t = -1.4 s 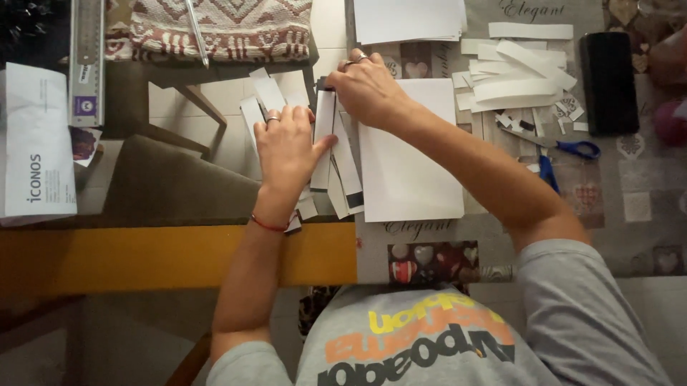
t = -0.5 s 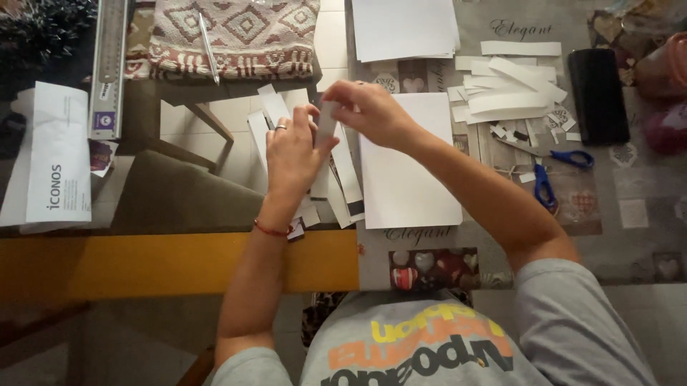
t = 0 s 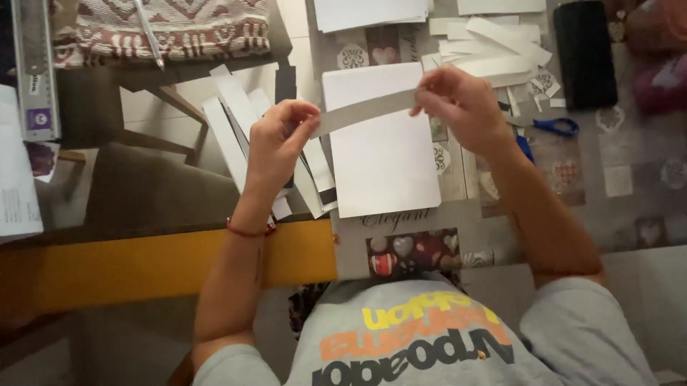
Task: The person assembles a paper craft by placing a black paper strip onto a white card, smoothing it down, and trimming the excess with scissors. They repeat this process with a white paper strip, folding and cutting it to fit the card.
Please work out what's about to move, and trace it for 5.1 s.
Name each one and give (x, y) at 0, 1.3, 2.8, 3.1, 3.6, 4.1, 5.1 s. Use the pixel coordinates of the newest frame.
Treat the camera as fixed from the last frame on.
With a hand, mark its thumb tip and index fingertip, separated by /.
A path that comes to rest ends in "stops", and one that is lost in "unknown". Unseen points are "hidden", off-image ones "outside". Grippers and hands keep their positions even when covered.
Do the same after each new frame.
black adhesive strip (white-backed): (368, 109) (383, 111) (384, 111) (384, 111) (384, 110) (379, 111) (359, 114)
left hand: (318, 118)/(318, 114) (338, 146)/(333, 121) (329, 166)/(328, 163) (328, 160)/(325, 158) (340, 164)/(342, 151) (341, 167)/(342, 154) (372, 134)/(403, 119)
right hand: (416, 97)/(416, 93) (440, 94)/(440, 102) (441, 152)/(449, 151) (449, 128)/(448, 137) (437, 93)/(436, 106) (430, 102)/(432, 110) (413, 165)/(417, 169)

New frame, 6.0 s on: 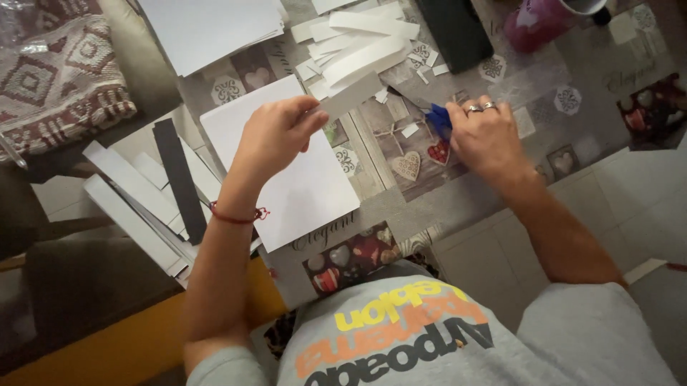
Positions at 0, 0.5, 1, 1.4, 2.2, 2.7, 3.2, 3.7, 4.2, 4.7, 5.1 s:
black adhesive strip (white-backed): (339, 103) (339, 93) (339, 101) (337, 102) (337, 102) (341, 105) (337, 100) (287, 108) (225, 135) (218, 153) (212, 151)
blue-handled scissors: (432, 113) (441, 108) (404, 135) (395, 130) (394, 133) (395, 136) (428, 113) (397, 132) stops
left hand: (323, 114)/(322, 115) (320, 106)/(323, 115) (323, 113)/(326, 126) (322, 113)/(324, 127) (325, 114)/(325, 127) (325, 115)/(328, 128) (324, 110)/(326, 123) (283, 130)/(293, 118) (239, 180)/(238, 151) (213, 170)/(222, 143) (219, 179)/(220, 138)
right hand: (456, 129)/(452, 112) (464, 133)/(469, 107) (401, 172)/(403, 148) (391, 165)/(393, 146) (390, 167)/(393, 152) (387, 166)/(396, 157) (437, 141)/(446, 112) (386, 115)/(386, 73) (249, 133)/(219, 121) (224, 146)/(222, 138) (219, 158)/(210, 145)

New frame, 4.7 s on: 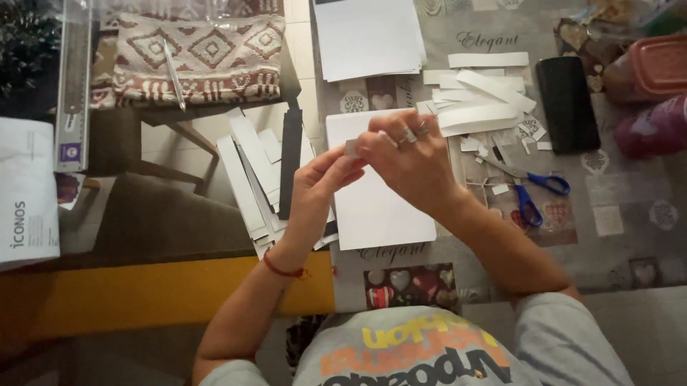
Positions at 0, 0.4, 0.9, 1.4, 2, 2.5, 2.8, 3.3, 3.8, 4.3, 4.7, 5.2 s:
left hand: (346, 160)/(357, 142) (351, 169)/(361, 137) (366, 185)/(362, 136) (367, 187)/(364, 138) stops

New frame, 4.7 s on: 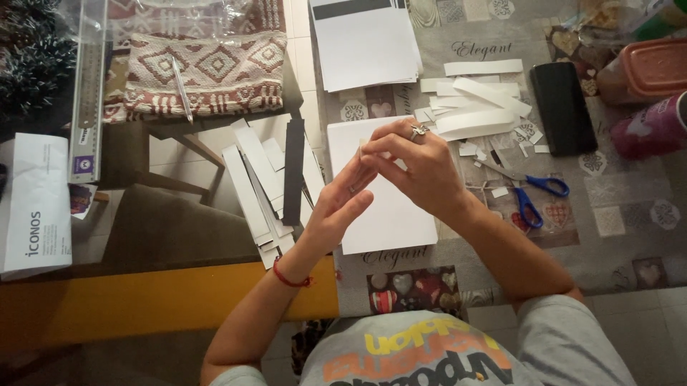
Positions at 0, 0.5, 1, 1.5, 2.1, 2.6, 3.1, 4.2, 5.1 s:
black adhesive strip (white-backed): (363, 148) (362, 148) (362, 149) (358, 158) (357, 158) (344, 151) (363, 152) (381, 155) (378, 156)
white backing paper strip: hidden hidden hidden hidden (394, 136) (493, 137) stops
left hand: (371, 197)/(367, 147) (371, 196)/(367, 147) (371, 196)/(367, 147) (362, 183)/(358, 150) (335, 168)/(338, 164) (325, 165)/(325, 167) (320, 166)/(326, 157) (338, 159)/(336, 145) (338, 154)/(337, 143)
right hand: (367, 157)/(368, 151) (367, 156)/(369, 150) (367, 155)/(366, 150) (364, 167)/(366, 169) (417, 123)/(417, 127) (542, 128)/(542, 133) (384, 174)/(404, 144) (421, 145)/(421, 142) (415, 143)/(425, 149)

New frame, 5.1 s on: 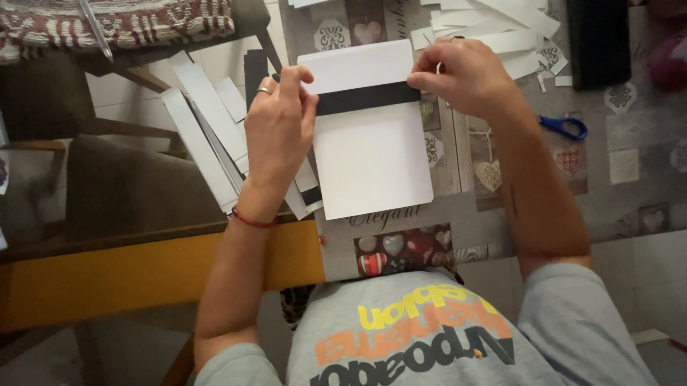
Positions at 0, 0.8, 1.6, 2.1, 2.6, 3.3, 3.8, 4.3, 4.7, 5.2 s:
black adhesive strip (white-backed): (363, 98) (367, 95) (370, 95) (375, 96) (372, 96) (371, 97) (380, 92) (373, 97) (366, 98) (362, 98)
white card: (367, 131) (367, 131) (367, 131) (371, 137) (370, 136) (370, 137) (371, 134) (364, 132) (358, 132) (353, 131)
left hand: (312, 97)/(309, 83) (351, 128)/(327, 59) (379, 125)/(376, 43) (387, 122)/(386, 35) (386, 121)/(385, 34) (387, 118)/(394, 52) (389, 117)/(386, 83) (393, 117)/(405, 78) (394, 117)/(406, 81) (387, 115)/(407, 78)
right hand: (410, 78)/(421, 85) (413, 75)/(420, 81) (410, 75)/(417, 74) (409, 84)/(419, 94) (405, 99)/(421, 99) (401, 99)/(418, 106) (415, 80)/(416, 87) (425, 97)/(413, 119) (414, 104)/(404, 127) (403, 110)/(396, 141)

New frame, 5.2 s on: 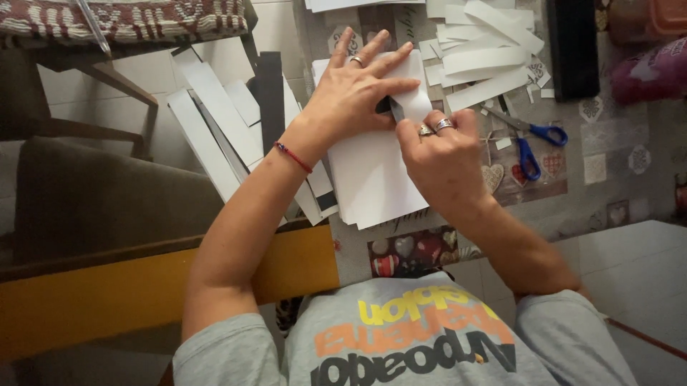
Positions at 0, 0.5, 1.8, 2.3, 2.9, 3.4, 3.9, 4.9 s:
black adhesive strip (white-backed): (385, 105) (385, 109) (381, 121) (369, 116) (366, 119) (367, 121) (377, 130) (387, 148)
white card: (376, 137) (372, 138) (373, 145) (379, 146) (379, 148) (382, 149) (398, 143) (432, 139)
left hand: (398, 122)/(417, 87) (394, 125)/(417, 86) (404, 129)/(419, 78) (372, 143)/(387, 97) (378, 144)/(389, 94) (378, 146)/(391, 88) (385, 158)/(409, 95) (412, 122)/(421, 77)
right hand: (426, 118)/(418, 147) (411, 126)/(409, 145) (402, 127)/(411, 161) (444, 130)/(420, 161) (414, 147)/(409, 178) (416, 160)/(407, 178) (435, 155)/(416, 176) (422, 158)/(423, 178)

